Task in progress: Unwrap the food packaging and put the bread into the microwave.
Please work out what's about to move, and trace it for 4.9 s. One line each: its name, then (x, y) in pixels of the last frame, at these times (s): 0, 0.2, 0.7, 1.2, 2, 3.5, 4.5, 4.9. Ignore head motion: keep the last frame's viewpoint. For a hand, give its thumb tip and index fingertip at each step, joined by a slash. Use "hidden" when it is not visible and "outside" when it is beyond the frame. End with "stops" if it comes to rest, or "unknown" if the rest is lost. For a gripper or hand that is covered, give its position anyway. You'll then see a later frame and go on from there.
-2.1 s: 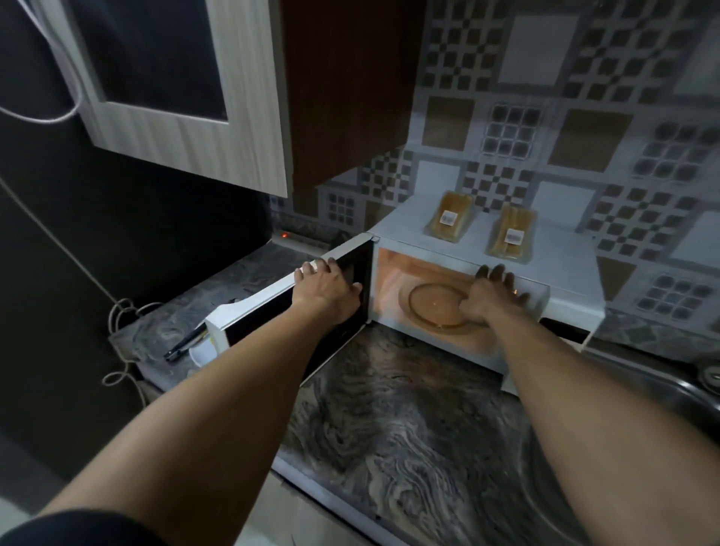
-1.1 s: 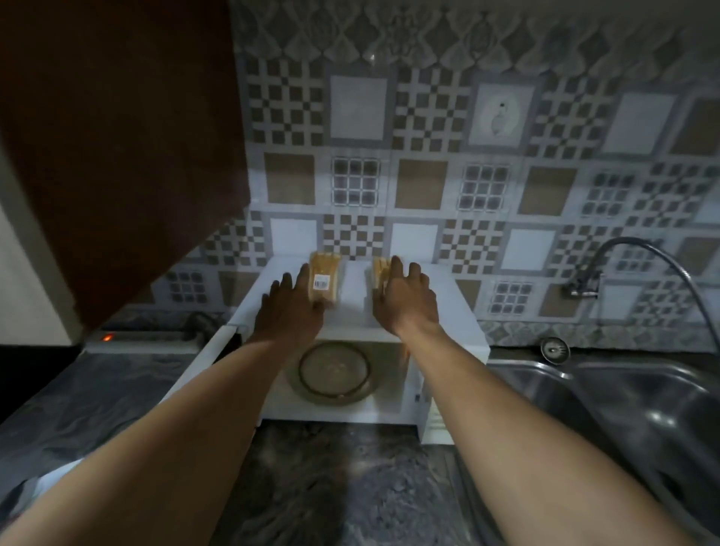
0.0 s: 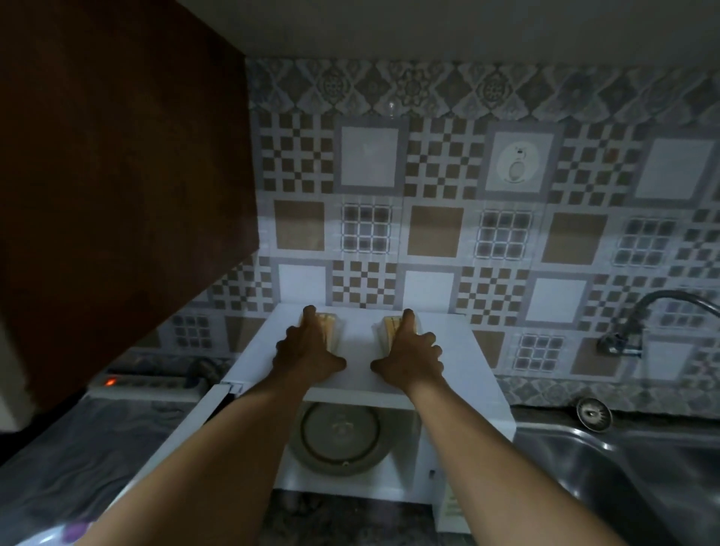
clear plastic sandwich container: (323, 332) (315, 345) (289, 442) outside outside outside stops
clear plastic sandwich container: (395, 333) (396, 344) (394, 427) outside outside outside outside outside
sliced bread sandwich: (325, 330) (316, 342) (289, 438) outside outside outside stops
sliced bread sandwich: (394, 331) (394, 342) (393, 430) outside outside outside outside outside
left hand: (344, 364)/(313, 308) (337, 384)/(305, 321) (318, 506)/(271, 406) outside/(273, 519) outside outside outside outside
right hand: (373, 363)/(411, 310) (370, 382)/(412, 320) (357, 506)/(416, 410) outside/(417, 536) outside outside outside outside

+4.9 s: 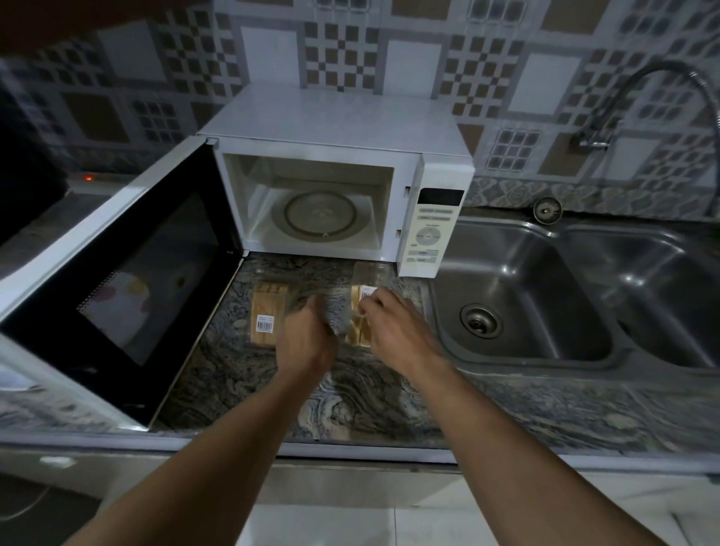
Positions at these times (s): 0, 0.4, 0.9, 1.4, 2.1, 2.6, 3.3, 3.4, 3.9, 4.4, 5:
clear plastic sandwich container: (364, 310) (367, 303) (366, 298) (366, 294) (369, 311) stops
sliced bread sandwich: (361, 315) (365, 318) (361, 312) (365, 307) (415, 312) (407, 278) (353, 226) (347, 220) (336, 204) stops
left hand: (320, 328)/(323, 317) (352, 288)/(361, 274) (350, 274)/(351, 266) (344, 268)/(349, 262) (348, 302)/(352, 298) (320, 323)/(335, 299) (333, 295)/(333, 267) (334, 287)/(331, 265) (334, 293)/(332, 264) (332, 285)/(329, 263) (331, 323)/(331, 288)
right hand: (380, 326)/(362, 306) (382, 290)/(385, 266) (342, 314)/(375, 308) (353, 307)/(377, 301) (401, 304)/(415, 311) (396, 275)/(418, 272) (344, 219)/(356, 216) (339, 213)/(348, 212) (329, 196)/(345, 191) (326, 200)/(347, 190) (342, 236)/(346, 229)

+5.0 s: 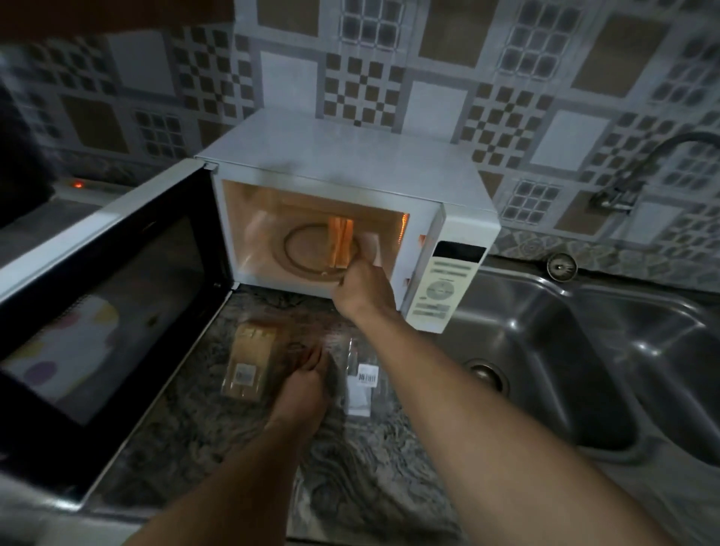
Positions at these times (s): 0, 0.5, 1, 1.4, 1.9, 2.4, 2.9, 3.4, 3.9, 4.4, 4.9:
clear plastic sandwich container: (252, 360) (252, 360) (248, 364) (261, 357) (265, 357) (264, 354) (261, 349) (267, 340) (268, 336) (266, 350) (253, 354)
sliced bread sandwich: (252, 358) (252, 358) (245, 361) (258, 353) (261, 353) (257, 353) (252, 363) (264, 356) (270, 346) (296, 355) (318, 328)
left hand: (320, 381)/(324, 339) (286, 443)/(289, 438) (217, 401)/(228, 391) (227, 402)/(239, 382) (243, 403)/(245, 381) (238, 394)/(248, 386) (230, 341)/(245, 327) (240, 304)/(244, 302) (233, 296)/(241, 296) (227, 310)/(235, 308) (203, 343)/(221, 339)
right hand: (344, 286)/(349, 277) (283, 340)/(296, 311) (249, 382)/(260, 331) (262, 397)/(256, 374) (265, 403)/(267, 395) (253, 381)/(249, 365) (268, 321)/(277, 311) (276, 353)/(285, 342) (283, 345)/(289, 337) (281, 344)/(305, 354) (301, 319)/(323, 330)

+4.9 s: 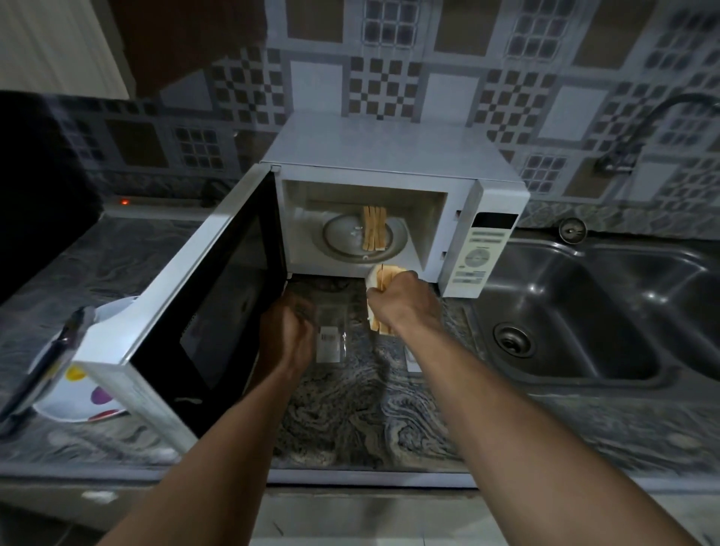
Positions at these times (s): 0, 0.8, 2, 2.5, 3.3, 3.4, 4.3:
sliced bread sandwich: (384, 296) (379, 228) (346, 224) stops
left hand: (295, 316)/(308, 312) (394, 309)/(398, 316) (378, 324)/(375, 299) (375, 338)/(376, 308) (298, 348)/(300, 350) (294, 352)/(298, 357) (306, 340)/(298, 344)
right hand: (373, 288)/(390, 295) (370, 222)/(383, 219) (348, 213)/(350, 216) (378, 247)/(374, 242) (327, 344)/(340, 311) (329, 352)/(341, 319) (345, 344)/(350, 324)

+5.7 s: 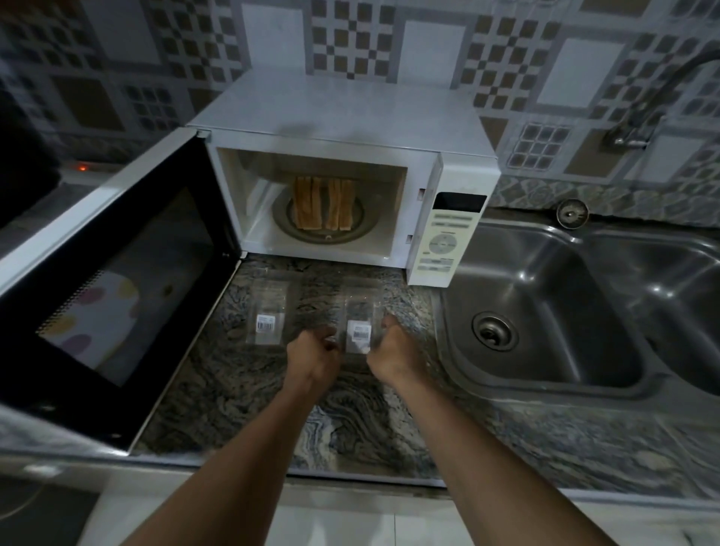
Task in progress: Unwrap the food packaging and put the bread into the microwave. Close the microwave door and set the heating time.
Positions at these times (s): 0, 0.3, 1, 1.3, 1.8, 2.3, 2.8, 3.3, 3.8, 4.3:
clear plastic sandwich container: (269, 314) (269, 314) (269, 314) (279, 309) (288, 273) (271, 129) (304, 77) (313, 85) (312, 74) (305, 86)
clear plastic sandwich container: (360, 323) (363, 324) (364, 313) (358, 312) (356, 285) (383, 154) (386, 88) (376, 87) (378, 80) (385, 95)
left hand: (332, 347)/(333, 332) (329, 351)/(334, 337) (305, 320)/(262, 272) (300, 322)/(267, 277) (306, 313)/(266, 239) (294, 172)/(224, 54) (320, 94)/(275, 5) (331, 100)/(290, 29) (331, 80)/(281, 10) (237, 102)/(208, 35)
right hand: (363, 350)/(376, 321) (366, 352)/(383, 321) (323, 329)/(376, 278) (326, 345)/(371, 282) (320, 324)/(382, 250) (337, 201)/(429, 92) (354, 108)/(414, 30) (349, 97)/(392, 41) (349, 79)/(402, 29) (284, 89)/(338, 19)

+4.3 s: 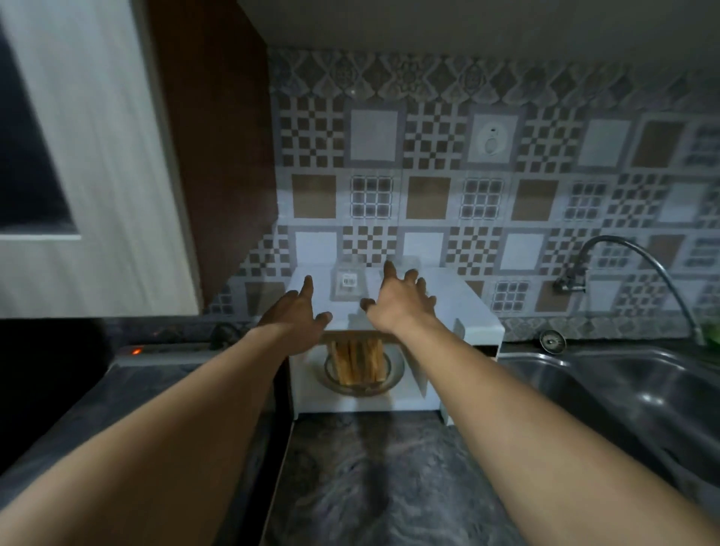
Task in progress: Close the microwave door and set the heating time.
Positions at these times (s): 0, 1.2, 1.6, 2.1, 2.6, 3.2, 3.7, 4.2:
white microwave door with dark window: (270, 433) (249, 503) (284, 472) (347, 422) (365, 392) (365, 377) stops
left hand: (329, 310)/(307, 271) (247, 385)/(258, 368) (282, 391)/(289, 370) (350, 382)/(334, 341) (378, 351)/(355, 317) (374, 328)/(358, 309) stops
right hand: (365, 301)/(392, 260) (217, 468)/(265, 426) (276, 466)/(314, 412) (395, 388)/(408, 348) (424, 359)/(426, 323) (417, 334)/(420, 310) (419, 330)/(418, 322) (414, 326)/(419, 324)

